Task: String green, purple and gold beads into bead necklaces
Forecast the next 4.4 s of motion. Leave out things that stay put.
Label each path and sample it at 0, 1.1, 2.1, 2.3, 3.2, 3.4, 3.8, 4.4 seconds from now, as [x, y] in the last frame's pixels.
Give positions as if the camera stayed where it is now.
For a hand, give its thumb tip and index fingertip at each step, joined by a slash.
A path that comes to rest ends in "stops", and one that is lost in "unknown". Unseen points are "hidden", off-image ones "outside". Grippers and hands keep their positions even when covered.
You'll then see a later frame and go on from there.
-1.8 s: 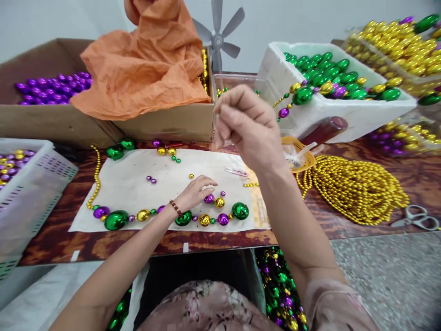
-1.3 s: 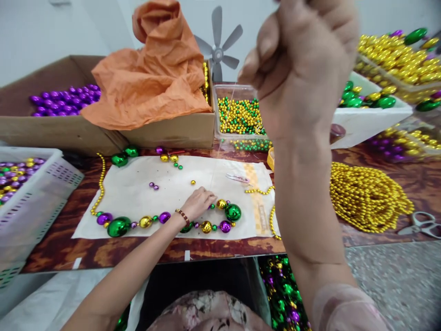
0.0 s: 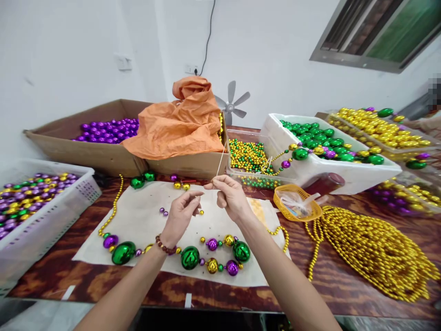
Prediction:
long beading needle: [220, 163] hidden hidden hidden [227, 186] [225, 187] [220, 187] [224, 184]
left hand: [201, 198]/[204, 196] [210, 204]/[211, 201] [208, 207]/[208, 205] [208, 207]/[208, 205] [211, 211]/[207, 212] stops
right hand: [213, 180]/[216, 183] [215, 196]/[215, 199] [213, 201]/[214, 204] [213, 202]/[213, 204] [209, 205]/[209, 209] stops

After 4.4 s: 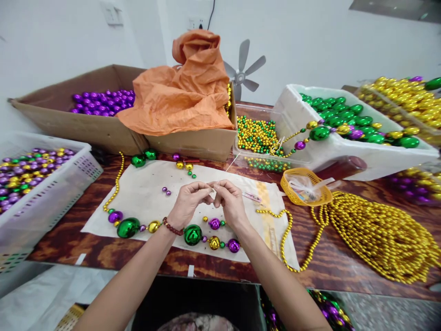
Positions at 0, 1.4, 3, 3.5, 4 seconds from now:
partly strung multicolour bead necklace: [193, 234] [193, 234] [195, 237] [188, 242] [190, 243]
left hand: [214, 190]/[211, 192] [190, 203]/[192, 206] [250, 217]/[255, 223] [238, 206]/[242, 210] [209, 202]/[210, 208]
right hand: [213, 185]/[213, 189] [233, 175]/[234, 179] unknown

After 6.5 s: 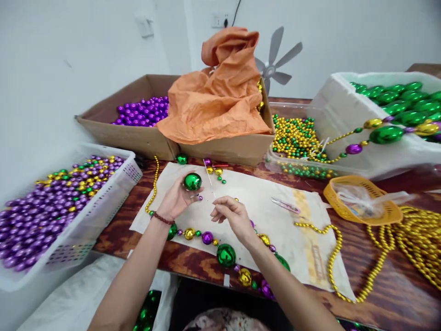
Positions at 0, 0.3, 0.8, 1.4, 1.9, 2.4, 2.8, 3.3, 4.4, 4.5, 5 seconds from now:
long beading needle: [209, 180] [218, 191] [219, 199] [222, 200] [222, 199] [222, 202] [217, 199] [212, 198] [210, 206] [210, 204] [221, 206]
large green bead: [192, 182] [207, 192] [208, 195] [205, 194] [205, 192] [191, 205] [157, 289] hidden hidden hidden hidden
left hand: [189, 177]/[193, 173] [208, 188]/[206, 188] [202, 189]/[209, 183] [212, 198]/[206, 183] [215, 203]/[199, 182] [193, 207]/[194, 194] [161, 277]/[163, 278] [103, 253]/[106, 254] unknown
right hand: [217, 206]/[215, 206] [221, 209]/[219, 211] [223, 216]/[220, 217] [226, 217]/[223, 219] [228, 218]/[225, 220] [226, 219]/[224, 219] [222, 224]/[222, 221] [216, 227]/[218, 223] [215, 224]/[215, 225] [216, 224]/[216, 224] [224, 223]/[223, 223]

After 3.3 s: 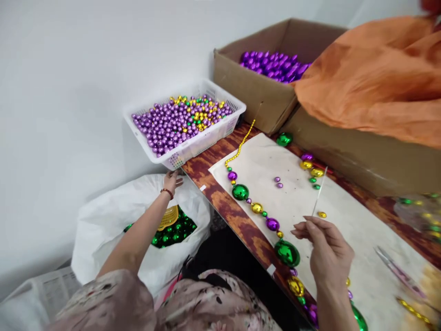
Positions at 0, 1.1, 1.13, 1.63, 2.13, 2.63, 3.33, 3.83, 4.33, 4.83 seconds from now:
long beading needle: [320, 192] [311, 198] [312, 196] [326, 207] [317, 209] [316, 214] [325, 206] [339, 208] [358, 203] [384, 206]
large green bead: hidden hidden hidden [266, 189] [321, 171] [327, 170] [353, 199] [341, 213] [356, 219] [375, 228]
right hand: [308, 222]/[306, 219] [315, 220]/[301, 218] [316, 221]/[302, 219] [326, 227]/[314, 224] [329, 238]/[311, 233] [327, 240]/[311, 235] [332, 225]/[317, 223] [344, 229]/[331, 229] [355, 236]/[341, 235] [371, 243]/[358, 243]

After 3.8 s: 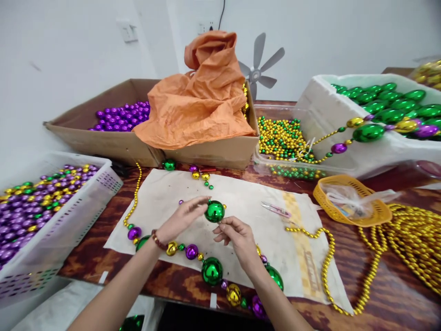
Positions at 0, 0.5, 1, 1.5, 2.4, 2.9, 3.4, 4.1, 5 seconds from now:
long beading needle: [213, 208] [219, 196] [228, 190] [206, 208] [197, 212] [199, 210] [199, 209] [201, 179] [202, 212]
large green bead: [214, 211] [223, 209] [232, 208] [207, 215] [206, 222] [205, 219] [207, 224] [193, 234] [193, 234]
small purple bead: hidden hidden hidden hidden [182, 192] [190, 199] [204, 216] hidden [212, 248]
medium gold bead: [205, 177] [203, 181] [200, 186] [194, 189] [194, 189] [194, 189] [194, 189] hidden [182, 181]
left hand: [207, 205]/[212, 198] [206, 178]/[211, 179] [198, 187]/[202, 185] [186, 207]/[190, 208] [182, 190]/[185, 185] [190, 198]/[190, 194] [198, 198]/[197, 197] [196, 192]/[202, 191] [179, 178]/[182, 177]
right hand: [219, 224]/[219, 227] [227, 223]/[226, 226] [234, 223]/[234, 225] [213, 227]/[213, 232] [212, 230]/[213, 238] [209, 229]/[211, 235] [214, 218]/[210, 213] [206, 211]/[201, 213] [211, 229]/[207, 233]

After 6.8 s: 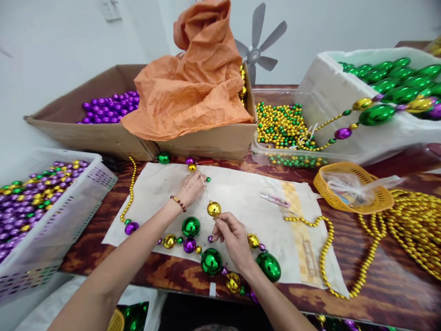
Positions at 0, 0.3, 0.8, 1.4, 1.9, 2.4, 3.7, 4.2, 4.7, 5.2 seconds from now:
long beading needle: [207, 190] [213, 193] [203, 193] [203, 196] [202, 185] [207, 185] [198, 194] [199, 191] [203, 191] [210, 187]
medium gold bead: [214, 209] [218, 204] [212, 206] [210, 205] [210, 205] [214, 203] [207, 210] [205, 202] [210, 201] [217, 200]
small green bead: [197, 176] [194, 175] [187, 174] [195, 186] [206, 193] [209, 193] [200, 200] [199, 192] [204, 192] [211, 190]
medium purple bead: [190, 161] [190, 161] [190, 161] [190, 161] [190, 161] [181, 155] [178, 172] [190, 184] [198, 182] [207, 180]
small gold bead: [214, 193] [208, 189] [199, 183] stops
left hand: [204, 184]/[207, 186] [211, 180]/[213, 182] [187, 172]/[190, 169] [190, 176]/[196, 174] [187, 157]/[188, 159] [186, 155]/[185, 153] [178, 170]/[179, 169] [190, 183]/[191, 174] [185, 178]/[189, 170] [177, 197]/[182, 197]
right hand: [217, 218]/[215, 225] [220, 215]/[217, 218] [218, 216]/[214, 218] [215, 214]/[213, 219] [215, 217]/[213, 217] [216, 214]/[216, 217] [212, 218]/[210, 224] [209, 211]/[207, 216] [211, 210]/[213, 212] [219, 208]/[221, 212]

